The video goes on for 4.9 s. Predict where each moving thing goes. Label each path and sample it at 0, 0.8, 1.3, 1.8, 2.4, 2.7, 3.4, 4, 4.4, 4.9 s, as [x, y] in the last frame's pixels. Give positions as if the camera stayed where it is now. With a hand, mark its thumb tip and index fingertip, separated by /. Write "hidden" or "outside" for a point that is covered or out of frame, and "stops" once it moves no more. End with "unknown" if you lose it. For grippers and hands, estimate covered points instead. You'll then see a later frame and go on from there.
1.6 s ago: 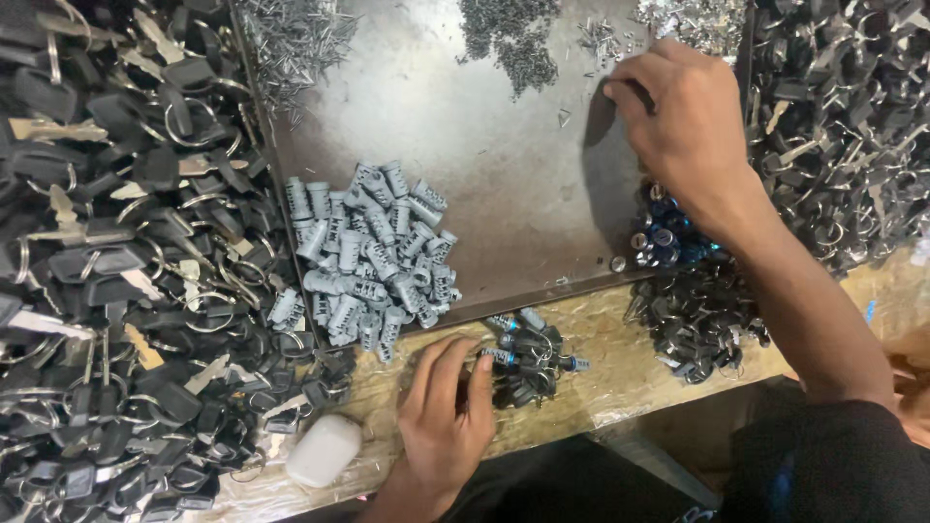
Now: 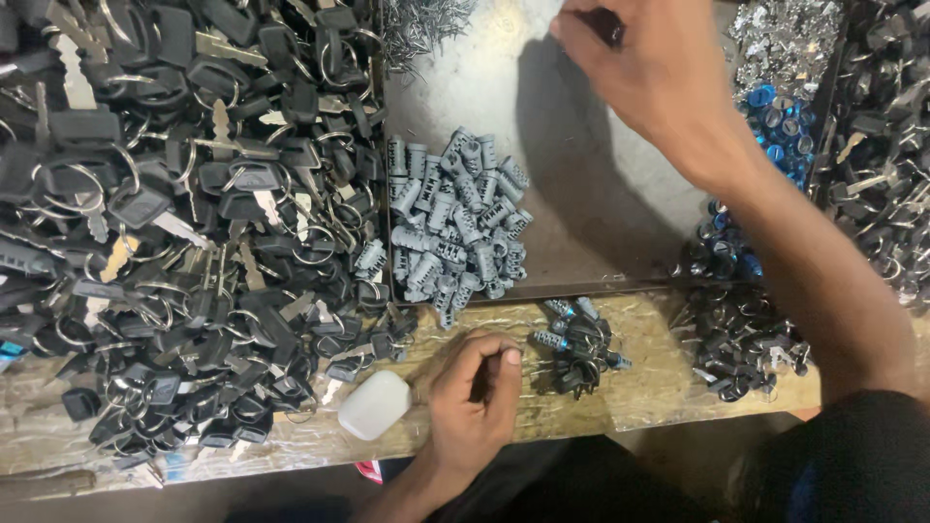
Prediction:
grey lock cylinder: hidden hidden hidden hidden hidden hidden hidden hidden [581, 230] [574, 384]
left hand: [513, 352]/[510, 352] [561, 383]/[560, 378] [558, 382]/[554, 381] [525, 360]/[522, 361] [502, 334]/[505, 336] [521, 350]/[530, 357] [533, 367]/[542, 363] [509, 353]/[509, 353] [522, 345]/[527, 354] [556, 380]/[559, 385]

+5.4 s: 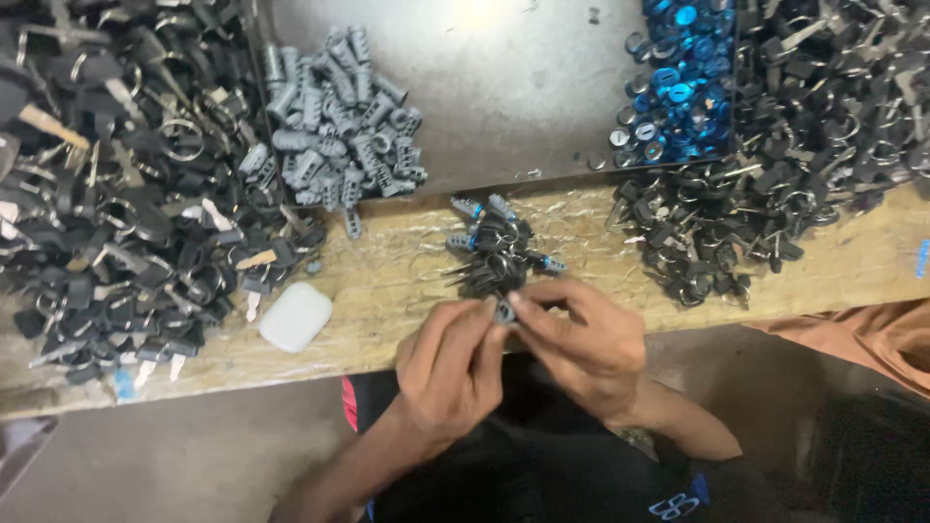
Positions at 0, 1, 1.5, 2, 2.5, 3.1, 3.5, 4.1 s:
bunch of black keys with lock cylinders: [498, 251] [498, 251] [498, 251] [498, 251] [494, 259] [531, 248] [494, 260] [488, 269]
grey lock cylinder: [504, 312] [435, 297] [510, 334] [459, 324] [415, 316] [474, 296] [455, 288] [478, 306]
blue lock cap: hidden hidden [518, 334] [465, 323] [418, 314] [482, 296] [462, 287] [485, 304]
blue lock cap: hidden [559, 108] [591, 139] stops
left hand: [503, 314]/[490, 303] [433, 299]/[425, 287] [508, 336]/[496, 325] [514, 373]/[521, 363] [415, 318]/[415, 302] [486, 297]/[485, 277] [470, 293]/[472, 274] [482, 324]/[480, 278]
right hand: [518, 327]/[516, 299] [595, 148]/[593, 128] [532, 341]/[532, 318] [502, 381]/[518, 357] [540, 280]/[489, 228] [578, 292]/[585, 279] [522, 294]/[531, 282] [515, 304]/[516, 292]

